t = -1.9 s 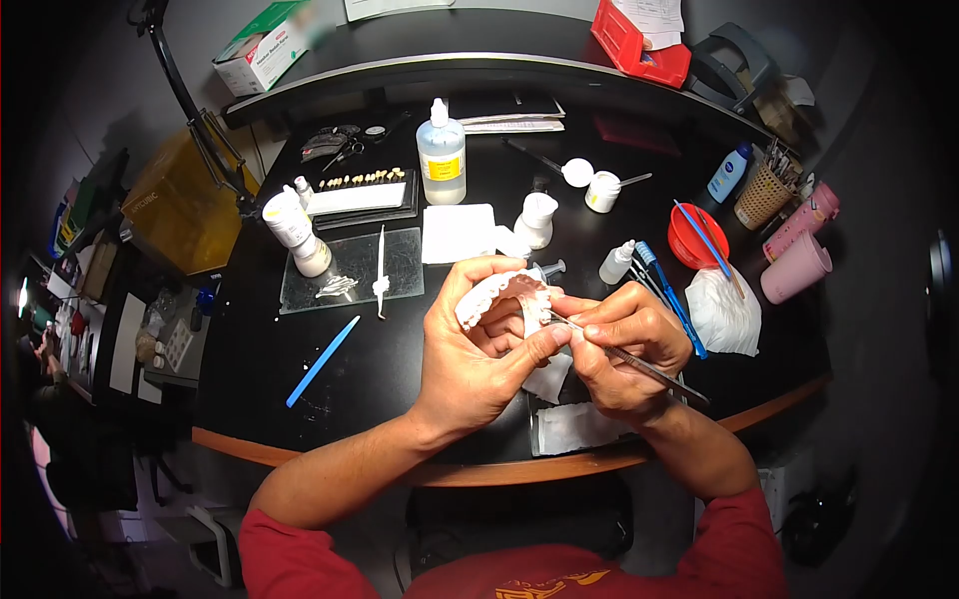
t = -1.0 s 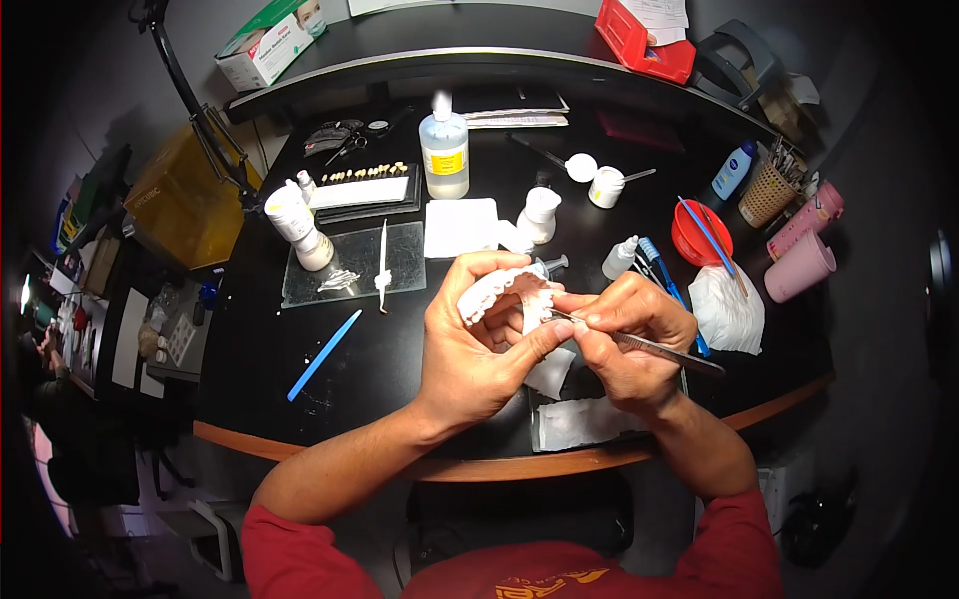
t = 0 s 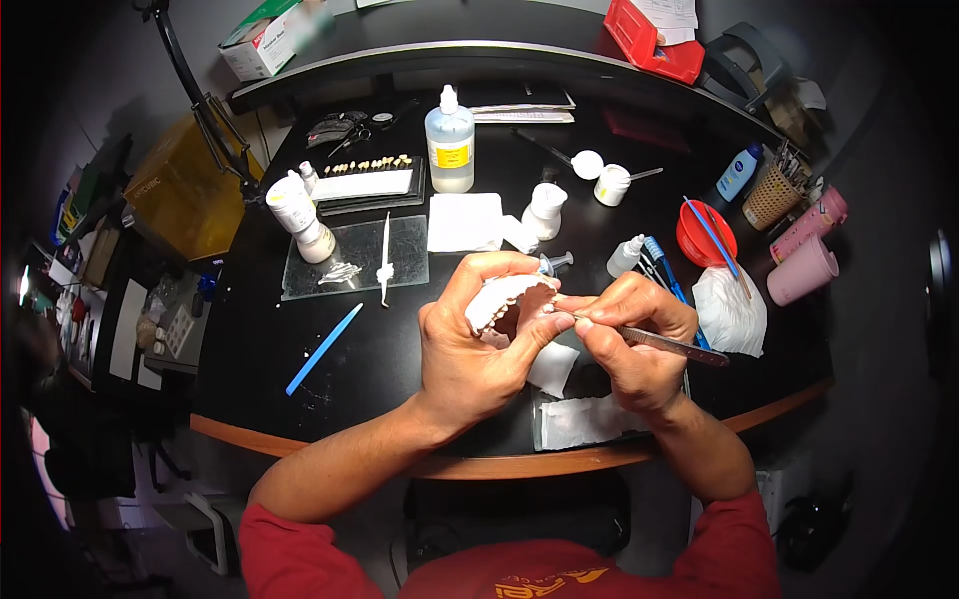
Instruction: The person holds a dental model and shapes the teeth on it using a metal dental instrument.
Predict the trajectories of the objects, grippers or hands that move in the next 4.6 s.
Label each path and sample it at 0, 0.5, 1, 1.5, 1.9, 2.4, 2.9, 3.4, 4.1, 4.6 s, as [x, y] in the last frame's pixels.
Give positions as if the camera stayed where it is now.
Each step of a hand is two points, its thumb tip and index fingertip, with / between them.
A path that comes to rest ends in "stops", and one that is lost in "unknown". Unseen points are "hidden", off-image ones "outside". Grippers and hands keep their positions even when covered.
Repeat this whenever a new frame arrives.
metal dental carving scalpel: [641, 337] [643, 329] [644, 324] [645, 321] [648, 328] [637, 351] [631, 360] stops
right hand: [580, 325]/[597, 327] [584, 323]/[596, 324] [585, 318]/[596, 323] [587, 317]/[598, 318] [584, 318]/[599, 320] [577, 330]/[582, 330] [578, 332]/[572, 329] [576, 339]/[573, 333] [578, 339]/[576, 338] [574, 333]/[580, 328]

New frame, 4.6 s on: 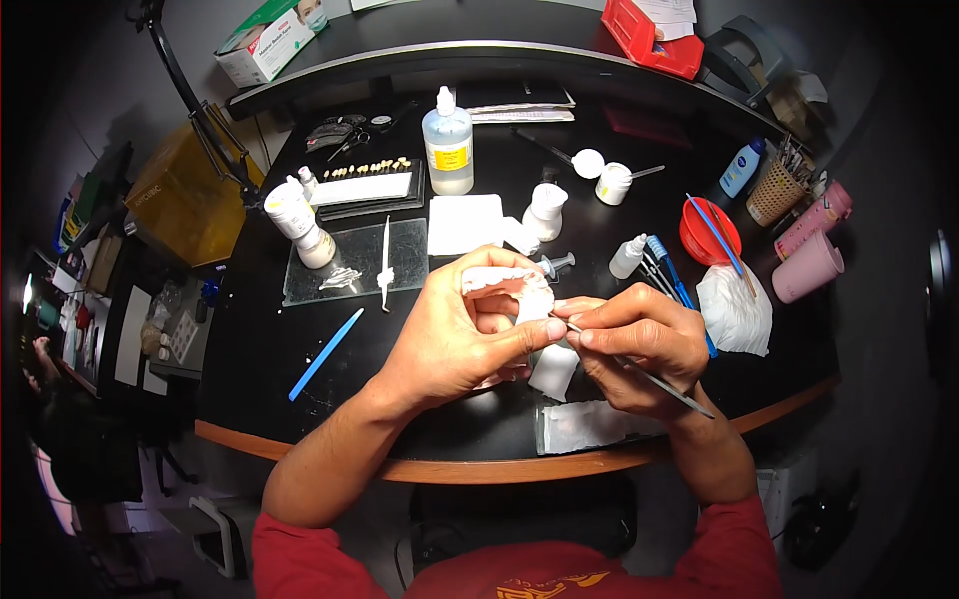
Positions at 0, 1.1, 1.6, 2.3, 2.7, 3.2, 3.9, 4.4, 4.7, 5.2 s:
white plaster dental model: [524, 288] [539, 307] [542, 314] stops
metal dental carving scalpel: [637, 368] [647, 345] [648, 338] [657, 354] [648, 365] [642, 379] stops
left hand: [563, 330]/[541, 285] [567, 320]/[561, 313] [563, 320]/[560, 316] [564, 321]/[562, 312] [559, 322]/[557, 317] [553, 323]/[551, 325] [561, 324]/[563, 325] [554, 328]/[555, 324] [555, 324]/[556, 324] [562, 325]/[563, 321]
right hand: [574, 337]/[580, 333] [581, 331]/[597, 324] [585, 335]/[602, 329] [585, 343]/[602, 335] [580, 349]/[589, 339] [588, 341]/[583, 345] [590, 357]/[585, 350] [582, 349]/[585, 347] stops

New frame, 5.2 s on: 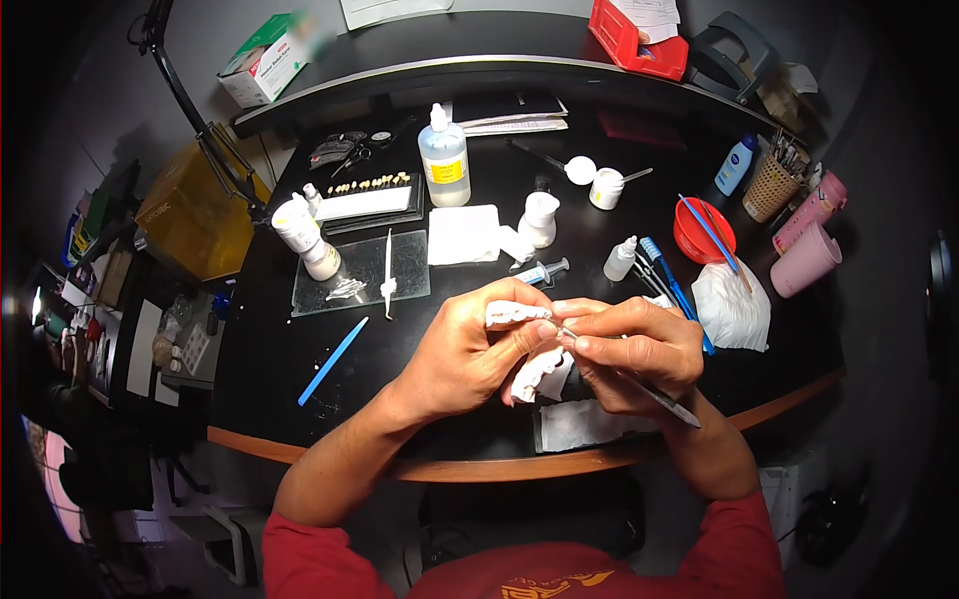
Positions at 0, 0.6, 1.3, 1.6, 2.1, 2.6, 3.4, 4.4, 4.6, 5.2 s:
white plaster dental model: [535, 316] [532, 316] [532, 317] [535, 320] [533, 321] [529, 327] [533, 321] [527, 285] stops
metal dental carving scalpel: [628, 374] [626, 381] [629, 380] [636, 372] [624, 378] [614, 383] [628, 362] [643, 342] [638, 346] [645, 348]
left hand: [549, 325]/[551, 322] [548, 325]/[547, 321] [550, 328]/[549, 321] [551, 331]/[550, 312] [545, 324]/[539, 310] [537, 323]/[535, 318] [550, 327]/[545, 310] [511, 273]/[531, 259] [514, 279]/[531, 257] [546, 367]/[540, 254]
right hand: [569, 344]/[570, 339] [572, 344]/[571, 342] [573, 345]/[571, 344] [572, 344]/[581, 338] [568, 345]/[565, 338] [571, 347]/[561, 338] [567, 340]/[576, 331] [584, 332]/[603, 325] [579, 337]/[596, 330] [587, 335]/[605, 327]

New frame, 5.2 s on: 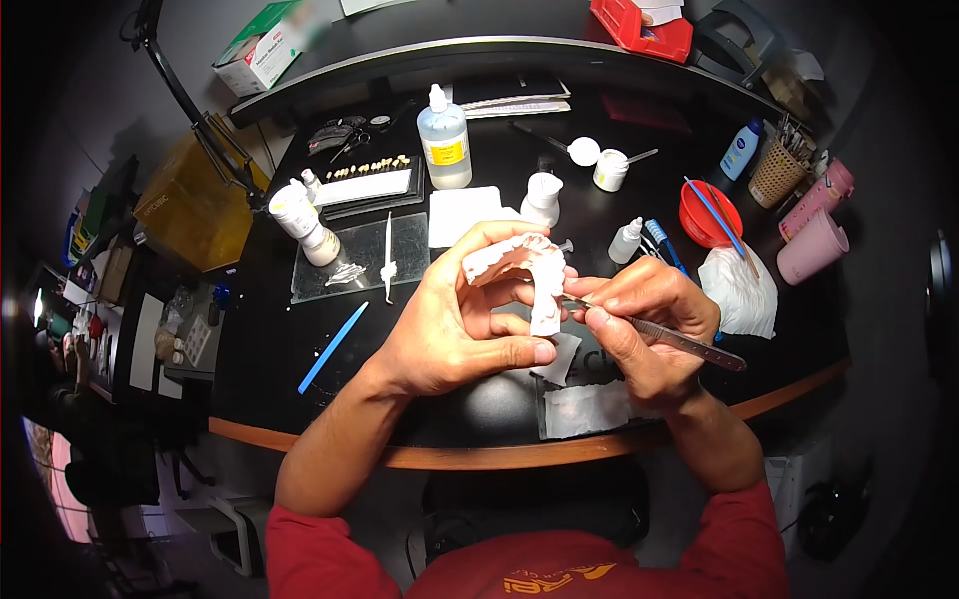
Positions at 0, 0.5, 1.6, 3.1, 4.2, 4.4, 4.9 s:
white plaster dental model: [535, 259] [537, 261] [537, 261] [541, 271] [547, 286] stops
left hand: [550, 350]/[544, 233] [550, 349]/[548, 235] [550, 354]/[545, 230] [560, 352]/[551, 245] [563, 360]/[557, 267] stops
right hand: [593, 317]/[612, 308] [595, 320]/[615, 314] [591, 331]/[613, 330] [597, 310]/[614, 306] [583, 300]/[595, 297] stops

